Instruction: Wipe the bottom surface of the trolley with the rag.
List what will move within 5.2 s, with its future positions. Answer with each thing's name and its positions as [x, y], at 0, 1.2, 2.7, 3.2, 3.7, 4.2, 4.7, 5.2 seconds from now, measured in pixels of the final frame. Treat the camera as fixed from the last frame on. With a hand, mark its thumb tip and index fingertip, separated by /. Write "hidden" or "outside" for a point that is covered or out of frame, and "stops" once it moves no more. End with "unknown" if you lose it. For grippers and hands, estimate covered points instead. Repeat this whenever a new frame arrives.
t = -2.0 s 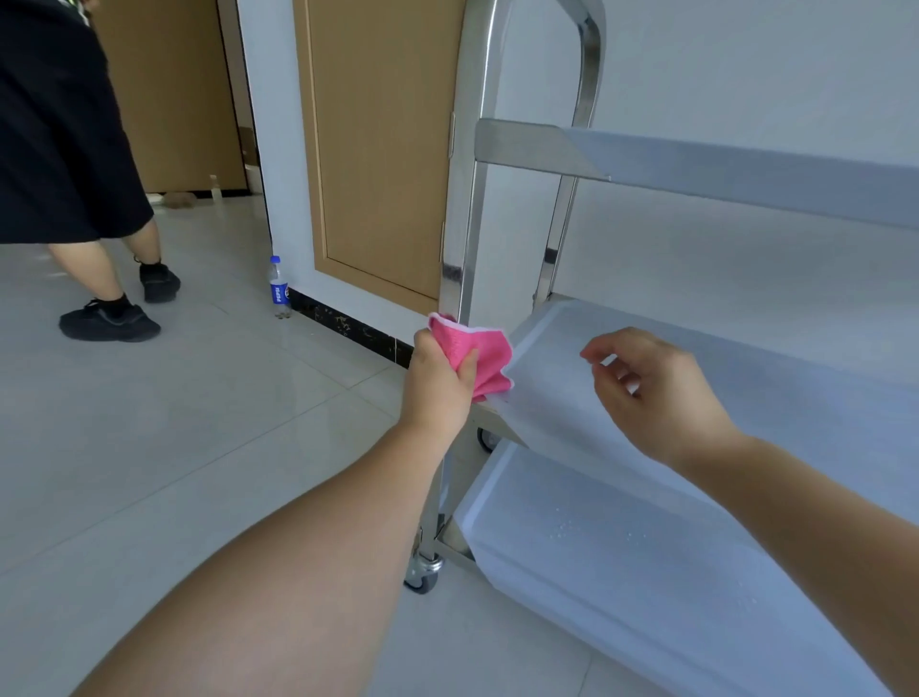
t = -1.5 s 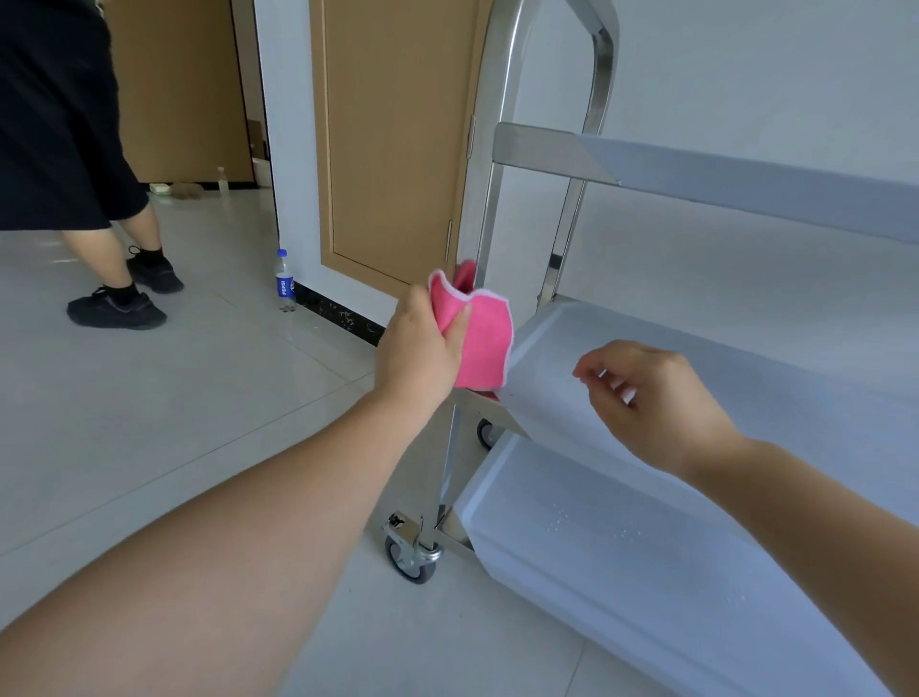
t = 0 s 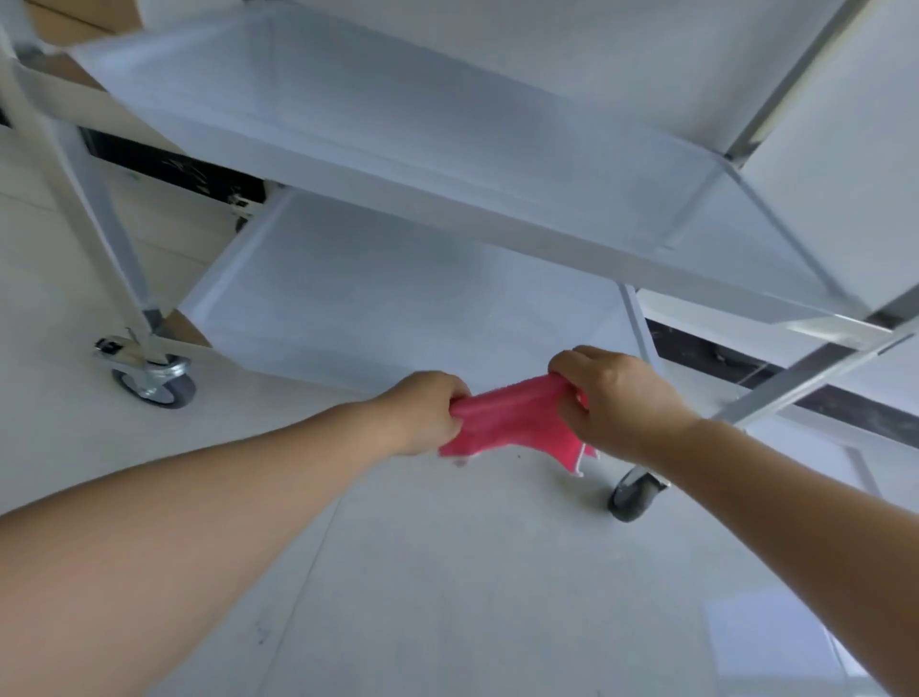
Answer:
pink rag: [517, 418] [593, 406] [603, 310] [604, 294] [557, 367] [534, 394] [524, 342] [543, 280]
left hand: [456, 420]/[468, 424] [507, 394]/[511, 373] [497, 400]/[493, 392] [484, 406]/[481, 385] [480, 410]/[479, 390] [476, 389]/[474, 367] [445, 368]/[446, 355] [416, 362]/[413, 358]
right hand: [565, 389]/[554, 381] [587, 436]/[562, 403] [593, 303]/[590, 285] [593, 287]/[593, 273] [551, 367]/[542, 334] [536, 403]/[512, 370] [516, 340]/[503, 312] [527, 274]/[532, 259]

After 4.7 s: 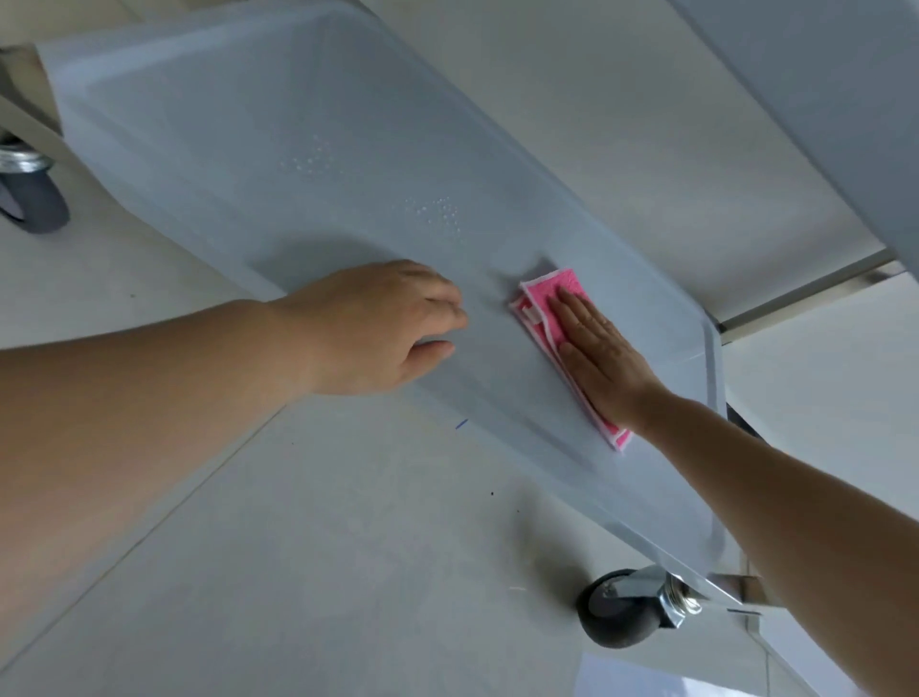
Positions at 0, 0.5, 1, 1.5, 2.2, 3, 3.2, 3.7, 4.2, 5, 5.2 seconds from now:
pink rag: [572, 348] [617, 277] [564, 279] [460, 340] [438, 281] [533, 194] [520, 190] [371, 209] [301, 237] [390, 144] [432, 126]
left hand: [449, 339]/[457, 320] [406, 311]/[406, 302] [402, 308]/[396, 304] [398, 288]/[418, 253] [313, 245]/[321, 244] [309, 234]/[322, 252] [313, 236]/[321, 252] [313, 271]/[319, 193] [147, 157]/[177, 151] [125, 182]/[144, 149] [128, 182]/[150, 151]
right hand: [562, 341]/[560, 294] [603, 260]/[614, 244] [552, 266]/[553, 237] [437, 343]/[439, 284] [426, 278]/[411, 225] [516, 176]/[522, 158] [500, 171]/[510, 149] [348, 194]/[356, 153] [279, 236]/[274, 172] [367, 120]/[368, 86] [402, 93]/[409, 75]

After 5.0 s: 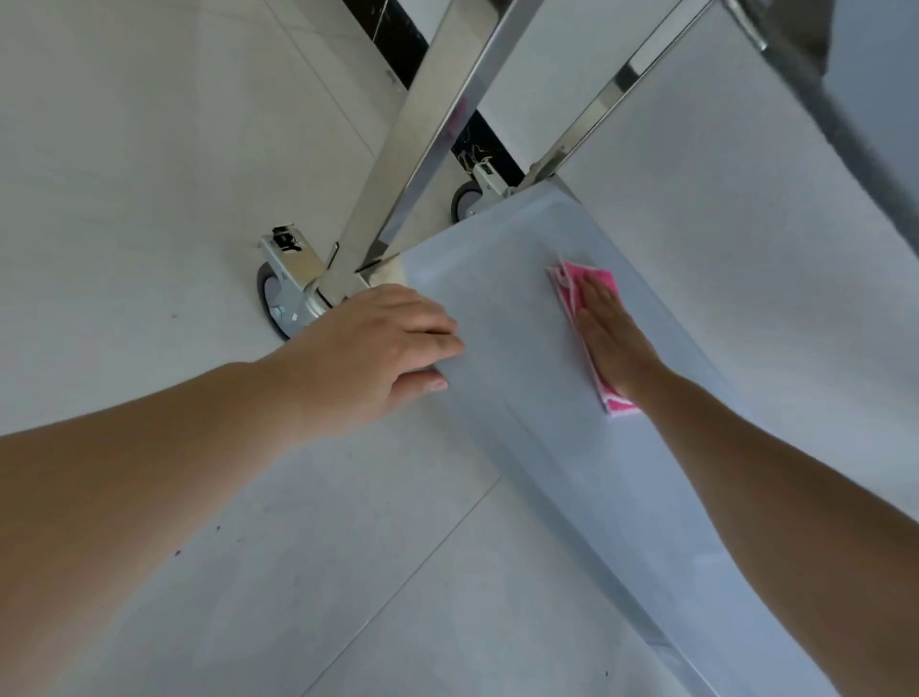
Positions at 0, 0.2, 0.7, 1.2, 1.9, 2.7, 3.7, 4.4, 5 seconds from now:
pink rag: [593, 328] [619, 307] [592, 282] [572, 258] [549, 223] [450, 336] [409, 322] [440, 344] [571, 488]
left hand: [443, 376]/[452, 344] [445, 376]/[455, 344] [448, 378]/[452, 346] [444, 369]/[460, 342] [437, 372]/[459, 344] [365, 439]/[368, 429] [255, 525]/[241, 526] [295, 599]/[249, 608] [416, 684]/[348, 696]
right hand: [582, 308]/[582, 276] [603, 280]/[604, 260] [570, 256]/[573, 233] [550, 240]/[560, 215] [533, 203]/[532, 175] [414, 323]/[409, 257] [408, 390]/[357, 319] [406, 403]/[374, 338] [536, 546]/[502, 472]

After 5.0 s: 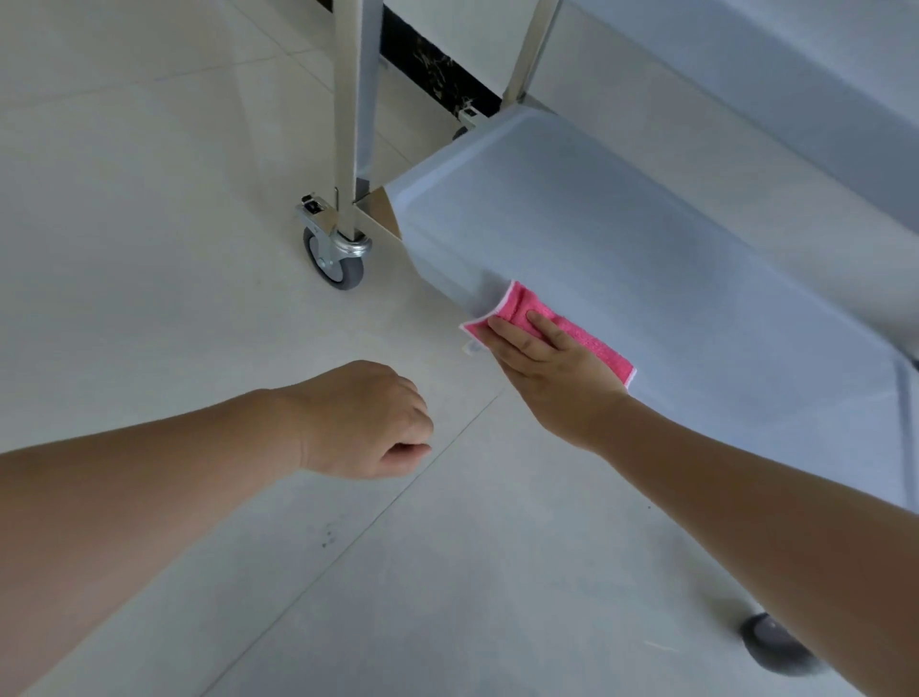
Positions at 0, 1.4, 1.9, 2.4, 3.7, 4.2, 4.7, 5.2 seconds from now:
pink rag: [547, 331] [876, 585] outside outside outside outside outside outside
left hand: [427, 439]/[380, 437] [821, 609]/[810, 597] [877, 651]/[840, 625] outside outside outside outside outside
right hand: [527, 377]/[492, 330] [856, 648]/[807, 581] outside/[868, 632] outside outside outside outside outside

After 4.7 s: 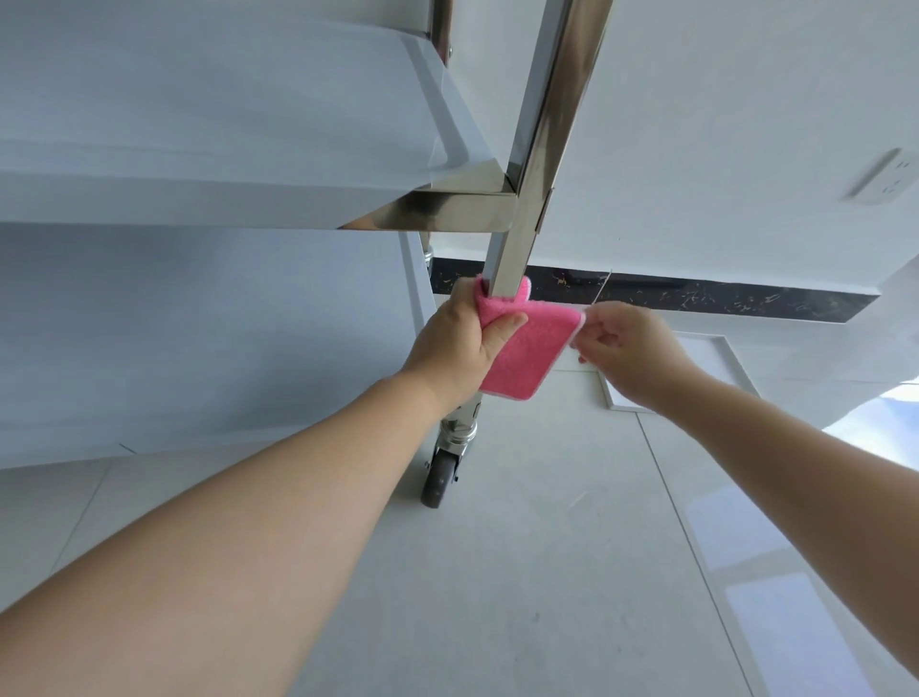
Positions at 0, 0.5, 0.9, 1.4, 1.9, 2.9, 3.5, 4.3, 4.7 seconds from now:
pink rag: [524, 341] [484, 406] [543, 295] [363, 335] outside outside outside outside outside
left hand: [520, 305]/[501, 295] [493, 372]/[480, 354] [539, 242]/[534, 230] [351, 296]/[346, 276] outside outside outside outside outside
right hand: [579, 341]/[568, 337] [581, 405]/[568, 409] [574, 407]/[564, 412] [412, 415]/[413, 374] outside outside outside outside outside

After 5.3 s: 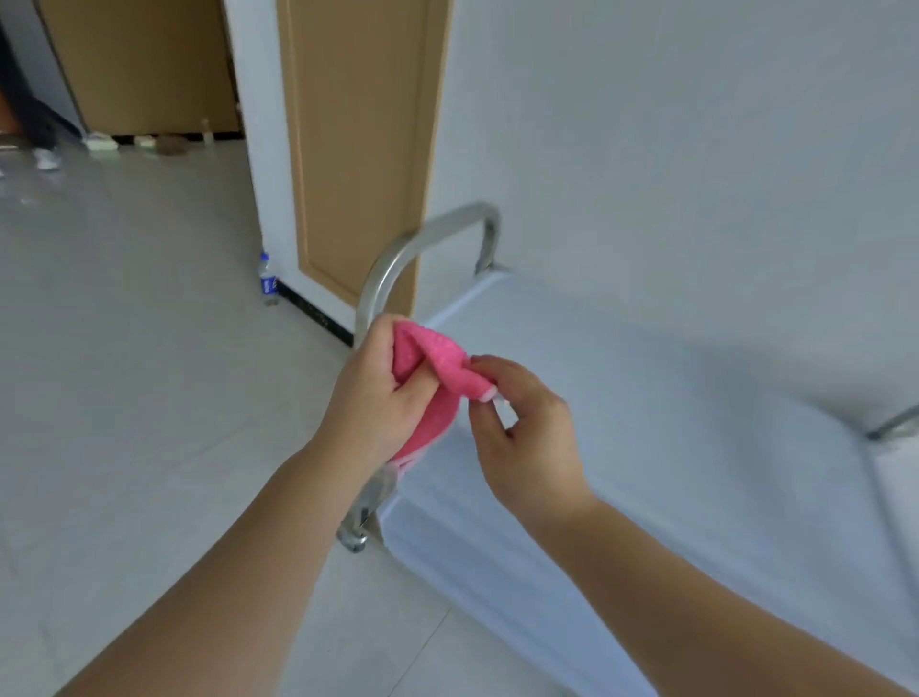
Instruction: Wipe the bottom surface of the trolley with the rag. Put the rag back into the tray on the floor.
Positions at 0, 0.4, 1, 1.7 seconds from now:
pink rag: [434, 379] hidden hidden outside

